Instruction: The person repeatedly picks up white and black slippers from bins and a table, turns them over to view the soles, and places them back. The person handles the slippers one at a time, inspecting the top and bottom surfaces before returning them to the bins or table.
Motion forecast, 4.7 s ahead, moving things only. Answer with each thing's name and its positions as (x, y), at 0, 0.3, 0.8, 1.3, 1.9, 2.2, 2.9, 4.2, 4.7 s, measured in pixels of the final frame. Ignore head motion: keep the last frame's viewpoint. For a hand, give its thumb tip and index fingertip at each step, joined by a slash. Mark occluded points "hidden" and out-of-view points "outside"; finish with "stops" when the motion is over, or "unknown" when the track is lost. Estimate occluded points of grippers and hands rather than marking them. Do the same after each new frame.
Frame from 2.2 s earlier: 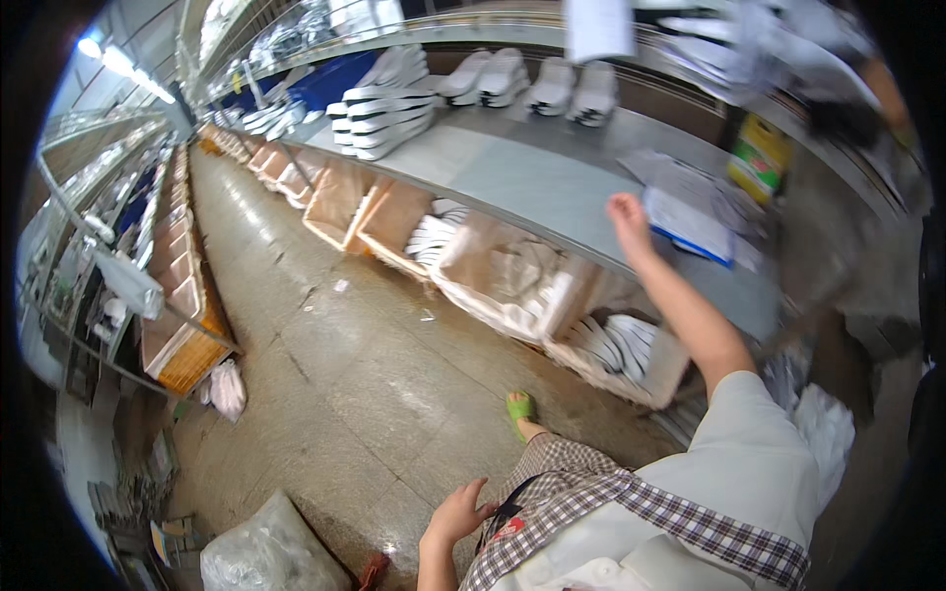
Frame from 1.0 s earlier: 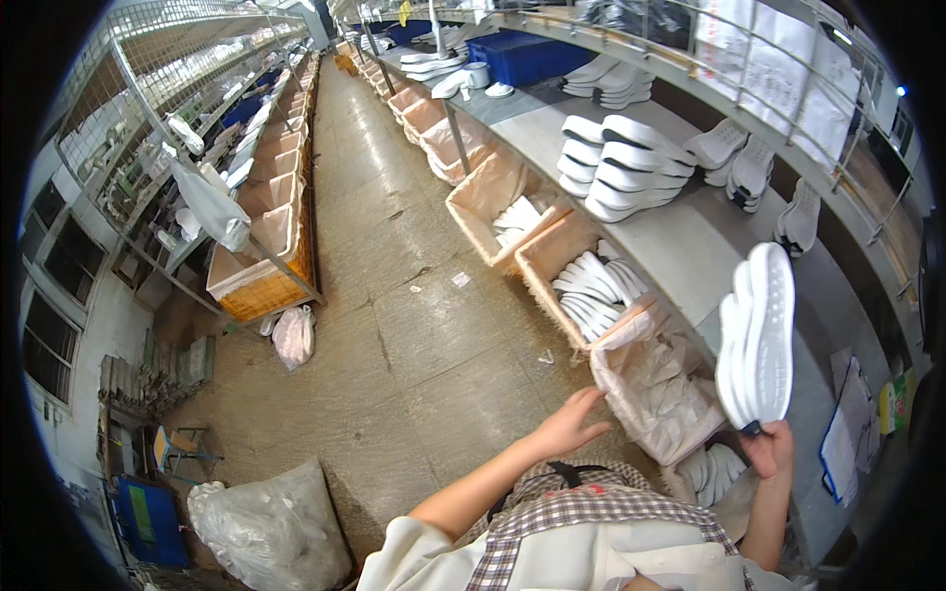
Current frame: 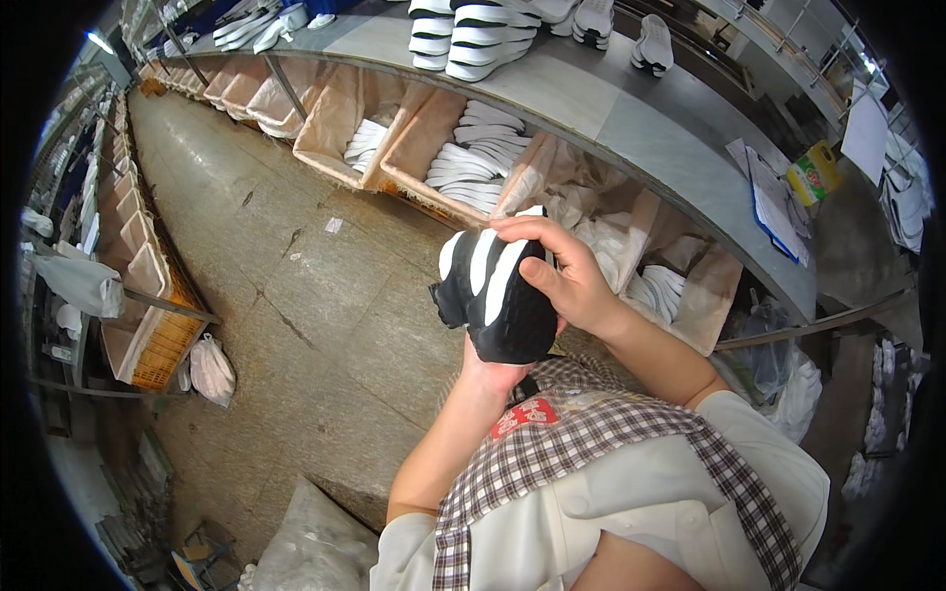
stack of three white and black soles: (495, 293) (505, 288) (503, 274) (506, 268) (514, 266) (514, 267) (451, 207) (469, 192) (479, 199)
left hand: (496, 272)/(523, 262) (511, 281)/(543, 271) (527, 283)/(566, 275) (531, 289)/(564, 278) (537, 284)/(570, 272) (542, 281)/(573, 271) (477, 248)/(502, 244) (472, 262)/(491, 240) (486, 274)/(486, 242)
right hand: (519, 268)/(505, 239) (543, 256)/(530, 239) (551, 223)/(535, 231) (548, 214)/(537, 226) (570, 218)/(549, 228) (574, 236)/(556, 231) (543, 255)/(509, 229) (531, 287)/(525, 226) (530, 296)/(529, 220)

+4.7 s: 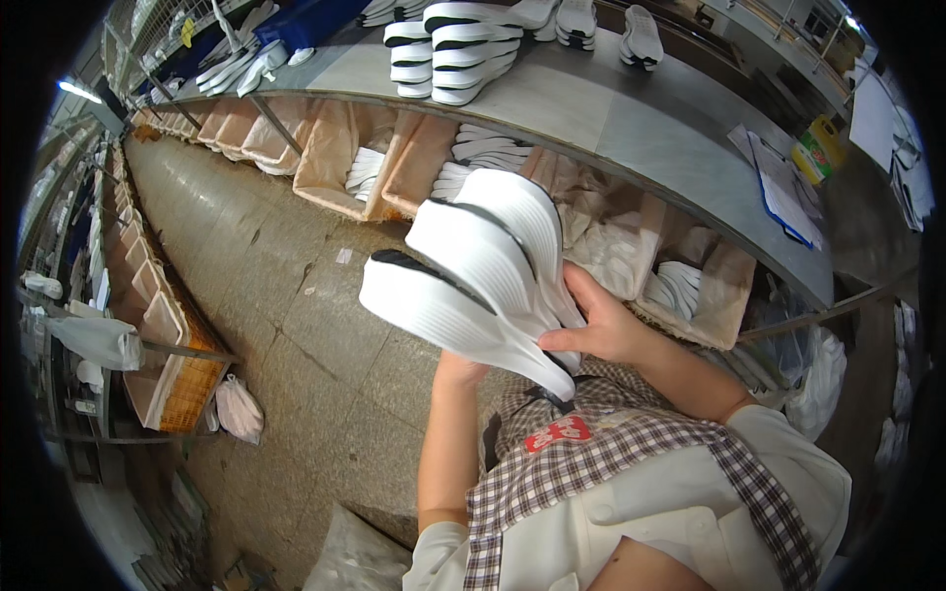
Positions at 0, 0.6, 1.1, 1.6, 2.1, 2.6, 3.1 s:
stack of three white and black soles: (476, 278) (478, 296) (518, 320) (506, 303) (492, 314) (485, 312) (479, 309)
left hand: (498, 317)/(495, 281) (455, 300)/(466, 276) (487, 307)/(512, 288) (474, 307)/(499, 291) (467, 304)/(501, 290) (464, 321)/(491, 300) (468, 326)/(480, 301)
right hand: (542, 344)/(535, 261) (548, 342)/(538, 258) (564, 277)/(542, 252) (582, 278)/(538, 250) (574, 317)/(527, 265) (592, 339)/(543, 284) (588, 334)/(547, 294)

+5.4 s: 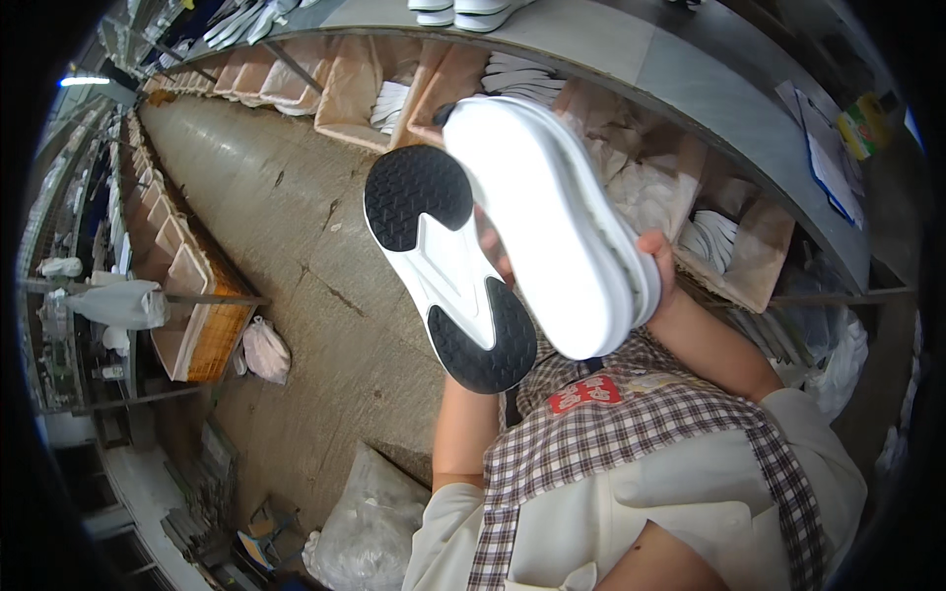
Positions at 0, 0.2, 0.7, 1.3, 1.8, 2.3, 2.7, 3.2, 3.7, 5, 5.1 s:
stack of three white and black soles: (525, 244) (525, 236) (567, 228) (747, 137) (758, 106) stops
stack of two white and black soles: outside outside outside outside outside outside outside (625, 70) (422, 165) (328, 144) (317, 134)
single white and black sole: hidden hidden hidden hidden hidden hidden hidden hidden (468, 168) (342, 148) (336, 139)
left hand: (447, 247)/(479, 201) (431, 243)/(459, 201) (526, 210)/(546, 197) (732, 129)/(718, 112) (748, 88)/(727, 81) (610, 155)/(601, 147) (586, 190)/(580, 189) (587, 120)/(573, 119) (425, 171)/(451, 160) (326, 153)/(344, 143) (315, 142)/(336, 132)
right hand: (636, 244)/(569, 215) (656, 240)/(580, 219) (639, 283)/(608, 214) (768, 193)/(744, 156) (781, 147)/(780, 129) (696, 2)/(696, 5) (690, 1)/(689, 6) (705, 119)/(679, 97) (437, 125)/(442, 120) (313, 101)/(316, 106) (317, 105)/(330, 95)

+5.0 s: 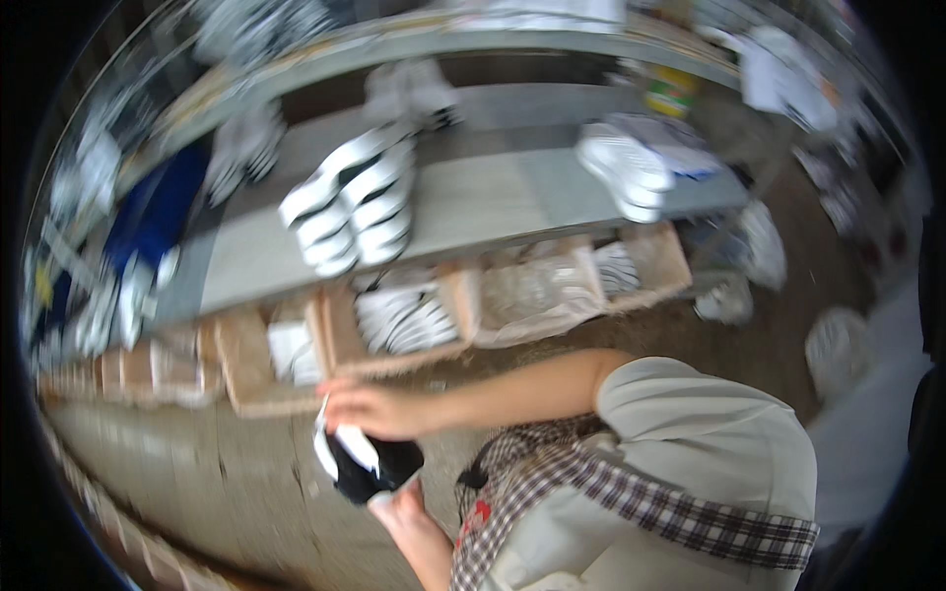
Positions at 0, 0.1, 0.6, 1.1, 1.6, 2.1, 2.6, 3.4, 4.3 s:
stack of two white and black soles: (365, 451) (344, 448) (331, 430) (328, 434) (338, 413) (376, 365) (371, 384) (339, 454) (344, 496)
single white and black sole: (381, 446) (366, 442) (452, 310) (437, 260) (523, 261) (729, 210) (736, 185) stops
left hand: (358, 457)/(360, 435) (345, 455)/(346, 431) (308, 446)/(325, 418) (305, 447)/(320, 420) (321, 421)/(338, 398) (364, 365)/(381, 351) (362, 380)/(378, 365) (323, 470)/(335, 442) (325, 514)/(337, 484)
right hand: (332, 425)/(329, 424) (338, 425)/(327, 402) (527, 319)/(483, 276) (542, 281)/(490, 229) (604, 280)/(577, 246) (739, 238)/(735, 234) (662, 284)/(655, 288) (494, 466)/(496, 461) (494, 507)/(494, 502)

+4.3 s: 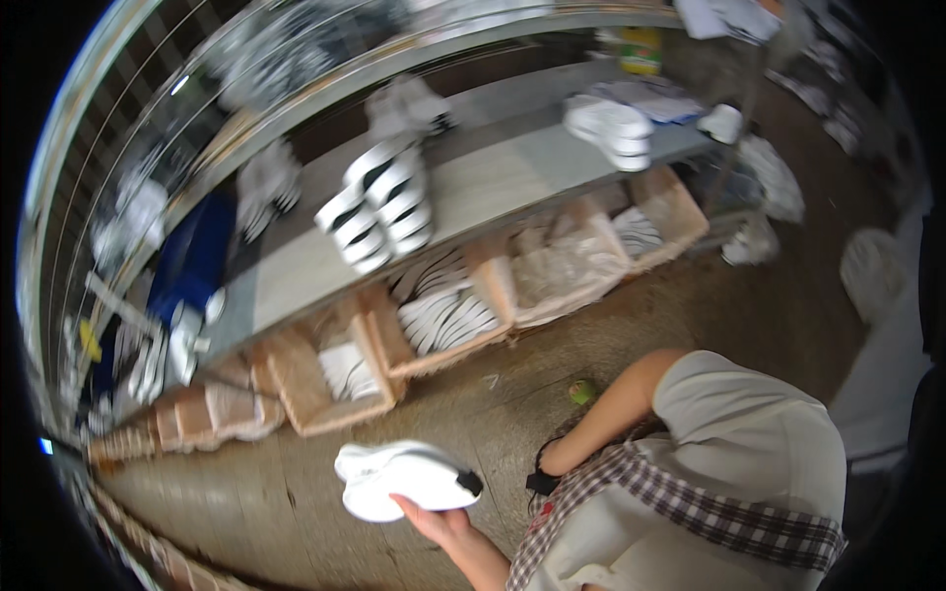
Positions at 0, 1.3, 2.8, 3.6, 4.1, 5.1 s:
stack of two white and black soles: (405, 479) (579, 286) (541, 329) (422, 503) (443, 449) (446, 407)
red pen: hidden (730, 128) (671, 259) hidden hidden hidden
left hand: (387, 496)/(397, 468) (574, 278)/(562, 283) (538, 337)/(520, 337) (418, 526)/(412, 496) (434, 460)/(434, 435) (460, 403)/(459, 380)
right hand: (556, 479)/(555, 475) (718, 130)/(719, 136) (673, 265)/(666, 262) (600, 419)/(600, 414) (518, 473)/(431, 418) (496, 425)/(429, 381)

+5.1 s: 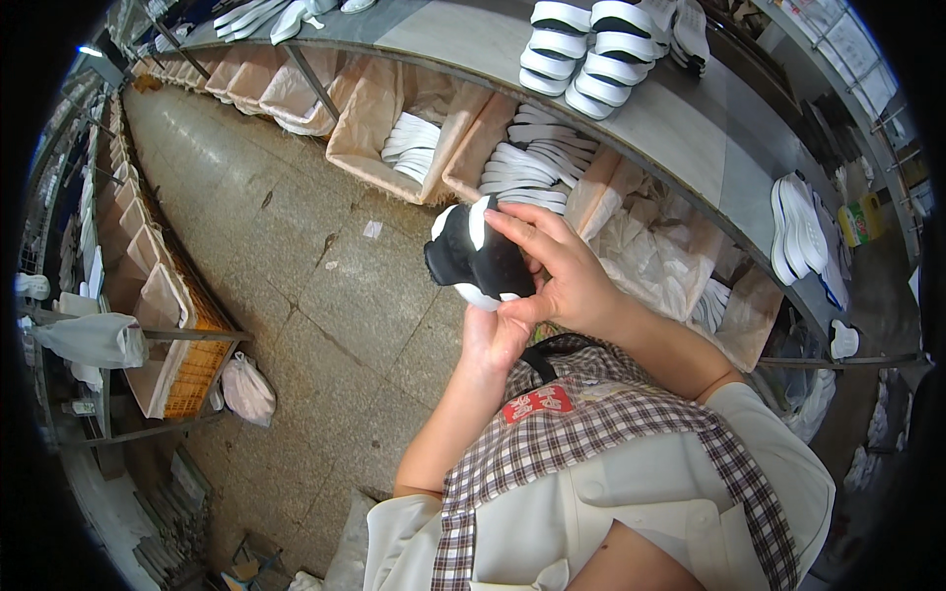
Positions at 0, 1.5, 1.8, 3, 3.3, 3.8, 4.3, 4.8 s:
stack of two white and black soles: (476, 254) (442, 250) (461, 237) (478, 244) (480, 244) (475, 248) (438, 273) (430, 271)
left hand: (485, 262)/(507, 244) (449, 239)/(480, 233) (476, 259)/(473, 227) (468, 263)/(471, 239) (470, 267)/(467, 238) (483, 272)/(464, 231) (444, 251)/(483, 236) (440, 244)/(458, 228)
right hand: (503, 320)/(493, 218) (596, 330)/(517, 255) (542, 306)/(521, 216) (566, 272)/(537, 249) (582, 298)/(544, 256) (571, 329)/(549, 269) (567, 349)/(524, 306) (519, 383)/(552, 279)

